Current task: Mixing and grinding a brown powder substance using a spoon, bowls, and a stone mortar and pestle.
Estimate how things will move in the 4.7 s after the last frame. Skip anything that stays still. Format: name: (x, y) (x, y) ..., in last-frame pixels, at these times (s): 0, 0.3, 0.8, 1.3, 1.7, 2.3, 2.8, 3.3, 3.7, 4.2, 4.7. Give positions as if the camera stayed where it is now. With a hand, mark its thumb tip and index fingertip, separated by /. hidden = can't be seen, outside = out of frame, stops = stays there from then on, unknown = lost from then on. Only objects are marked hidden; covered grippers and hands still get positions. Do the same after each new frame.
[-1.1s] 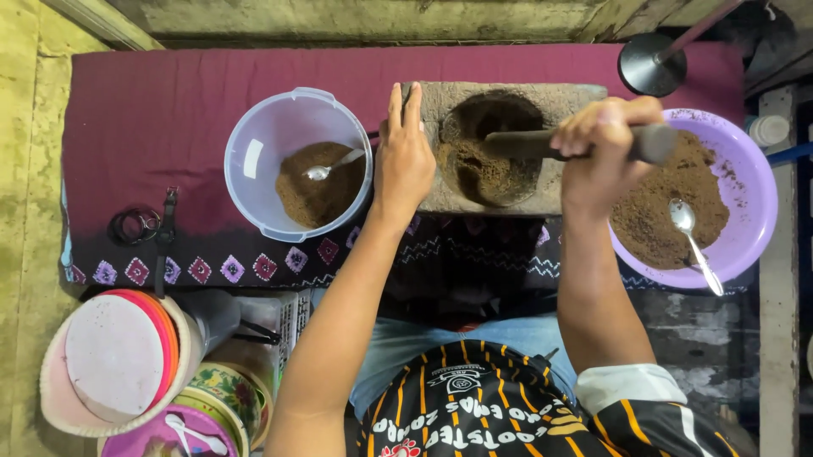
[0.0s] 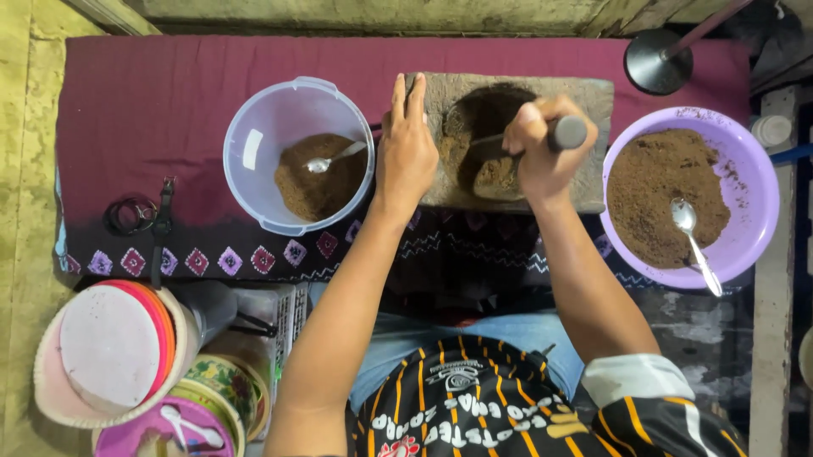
dark cylindrical pestle: (528, 141) (582, 124) (597, 163) (548, 135) (573, 173) (523, 147) (540, 144) (529, 148) (528, 152) (500, 122) (466, 155)
left hand: (422, 120)/(421, 77) (421, 125)/(420, 77) (424, 122)/(423, 77) (423, 122)/(422, 75) (424, 120)/(422, 75) (424, 118)/(423, 76) (422, 121)/(423, 75) (423, 120)/(423, 76) (423, 121)/(423, 76) (526, 159)/(480, 67) (481, 86)/(471, 138)
right hand: (522, 112)/(526, 137) (601, 90)/(599, 112) (605, 139)/(616, 156) (568, 102)/(564, 125) (589, 155)/(589, 172) (518, 115)/(522, 143) (543, 110)/(538, 138) (525, 111)/(524, 140) (527, 125)/(521, 147) (556, 108)/(513, 54) (564, 140)/(582, 106)

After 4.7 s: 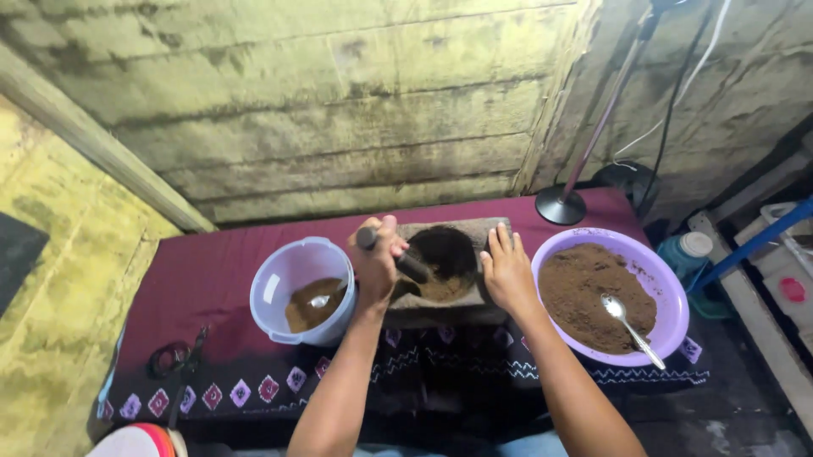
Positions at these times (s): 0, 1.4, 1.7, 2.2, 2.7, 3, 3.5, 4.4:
dark cylindrical pestle: (390, 254) (407, 251) (421, 244) (433, 242) (425, 263) (412, 247) (398, 253) (402, 236)
left hand: (390, 216)/(392, 244) (418, 212)/(416, 241) (429, 208)/(429, 234) (454, 214)/(447, 237) (443, 239)/(436, 264) (428, 220)/(425, 253) (412, 227)/(405, 259) (410, 206)/(410, 233)

